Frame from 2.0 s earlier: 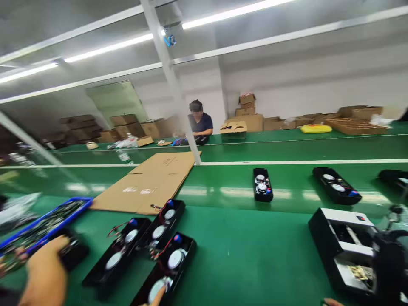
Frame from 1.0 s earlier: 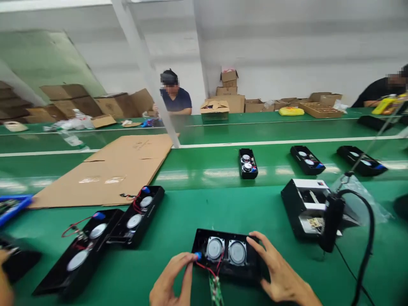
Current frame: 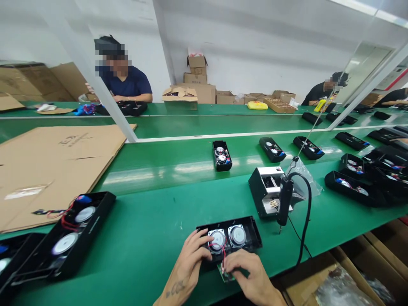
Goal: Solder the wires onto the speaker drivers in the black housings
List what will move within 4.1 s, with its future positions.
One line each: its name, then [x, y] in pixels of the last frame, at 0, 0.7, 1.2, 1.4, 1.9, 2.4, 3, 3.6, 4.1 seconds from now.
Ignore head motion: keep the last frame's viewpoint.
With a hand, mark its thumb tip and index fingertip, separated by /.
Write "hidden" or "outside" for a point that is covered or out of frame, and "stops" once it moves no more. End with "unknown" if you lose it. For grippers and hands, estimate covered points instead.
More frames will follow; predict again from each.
black speaker housing with two drivers: [228, 239] [228, 239] [227, 240] [227, 239] [224, 226] [224, 225] [227, 226] [229, 239] [233, 233]
black corded electric screwdriver: [285, 202] [285, 202] [285, 202] [285, 202] [285, 202] [285, 202] [285, 202] [294, 208] [312, 192]
left hand: [199, 253]/[209, 261] [212, 260]/[220, 249] [214, 262]/[222, 255] [213, 262]/[221, 254] [218, 238]/[212, 231] [220, 238]/[210, 228] [222, 240]/[213, 233] [220, 263]/[217, 255] [228, 253]/[223, 249]
right hand: [230, 268]/[224, 272] [233, 252]/[226, 260] [231, 262]/[222, 262] [230, 262]/[222, 263] [225, 236]/[218, 223] [223, 237]/[219, 226] [222, 237]/[215, 224] [280, 204]/[286, 202] [293, 184]/[300, 185]

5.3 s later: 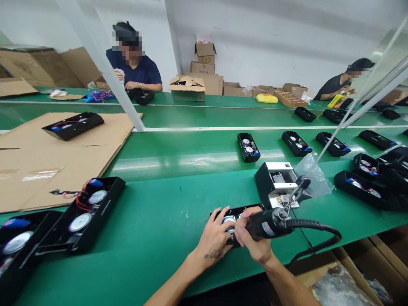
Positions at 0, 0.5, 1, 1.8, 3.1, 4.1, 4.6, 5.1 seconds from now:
black corded electric screwdriver: [265, 224] [271, 225] [310, 215] [380, 197] [313, 183] [276, 228] [262, 237] [273, 230]
left hand: [235, 243]/[238, 234] [235, 244]/[236, 237] [234, 244]/[235, 238] [233, 243]/[229, 236] [233, 244]/[228, 237] [235, 245]/[236, 237] [233, 238]/[236, 235] [233, 244]/[233, 240]

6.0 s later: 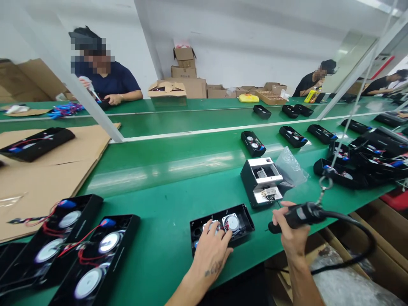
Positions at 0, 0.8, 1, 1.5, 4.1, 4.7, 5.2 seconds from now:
black speaker housing with two drivers: [221, 229] [221, 228] [221, 229] [221, 229] [195, 149] [200, 150] [200, 150]
black speaker housing with two drivers: [100, 262] [100, 262] [100, 262] [100, 262] [100, 262] [70, 284] [168, 248]
black corded electric screwdriver: [297, 217] [324, 201] [301, 182] [306, 213] [271, 191] stops
left hand: [232, 246]/[232, 233] [233, 237]/[230, 238] [235, 236]/[230, 238] [237, 237]/[232, 238] [196, 163]/[205, 162] outside/[104, 288] [207, 257]/[211, 236]
right hand: [275, 209]/[283, 204] [296, 189]/[304, 190] [283, 173]/[290, 176] [277, 208]/[282, 201] unknown

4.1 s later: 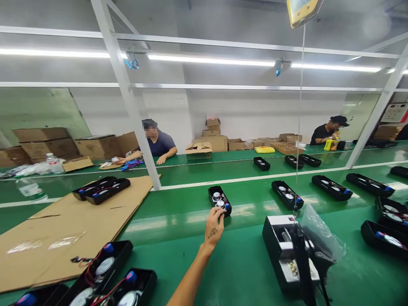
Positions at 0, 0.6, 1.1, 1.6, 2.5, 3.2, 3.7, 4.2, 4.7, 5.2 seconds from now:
black speaker housing with two drivers: [220, 201] [233, 206] stops
black speaker housing with two drivers: [127, 296] outside outside outside outside outside outside outside [251, 305] [244, 302]
left hand: [220, 215]/[228, 214] outside outside outside outside outside outside outside outside outside

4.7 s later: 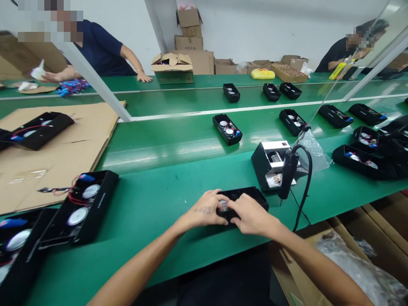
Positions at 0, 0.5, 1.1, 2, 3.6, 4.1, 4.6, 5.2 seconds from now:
black corded electric screwdriver: [288, 175] [288, 175] [288, 175] [288, 175] [324, 200] [298, 206] [275, 211] [273, 199]
left hand: [225, 227]/[222, 221] [227, 220]/[218, 210] [228, 218]/[218, 211] [229, 219]/[215, 214] [233, 228]/[230, 224] [236, 226]/[238, 219] [235, 227]/[237, 221] [234, 229]/[234, 223]
right hand: [234, 221]/[226, 212] [229, 216]/[223, 205] [226, 215]/[223, 207] [227, 218]/[221, 209] [292, 195]/[300, 185] unknown

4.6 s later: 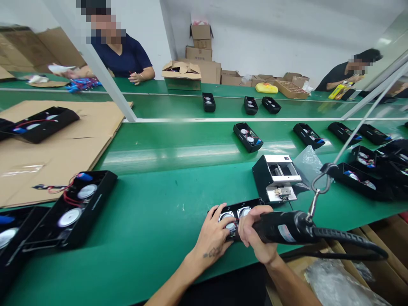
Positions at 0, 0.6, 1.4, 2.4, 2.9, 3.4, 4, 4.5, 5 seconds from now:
black speaker housing with two drivers: [237, 220] [236, 221] [236, 221] [236, 220] [238, 219] [234, 224] [227, 228] [227, 226] [228, 225]
black corded electric screwdriver: [279, 228] [278, 214] [276, 214] [277, 219] [285, 218] [292, 218] [298, 217] [345, 212] [305, 179]
left hand: [234, 240]/[236, 234] [233, 241]/[233, 235] [233, 242]/[232, 235] [234, 242]/[233, 235] [233, 235]/[238, 229] [225, 243]/[224, 239] [239, 242]/[236, 236] [239, 237]/[238, 235] [240, 236]/[237, 234]
right hand: [244, 226]/[251, 215] [250, 214]/[256, 206] [248, 214]/[254, 207] [246, 219]/[251, 211] unknown

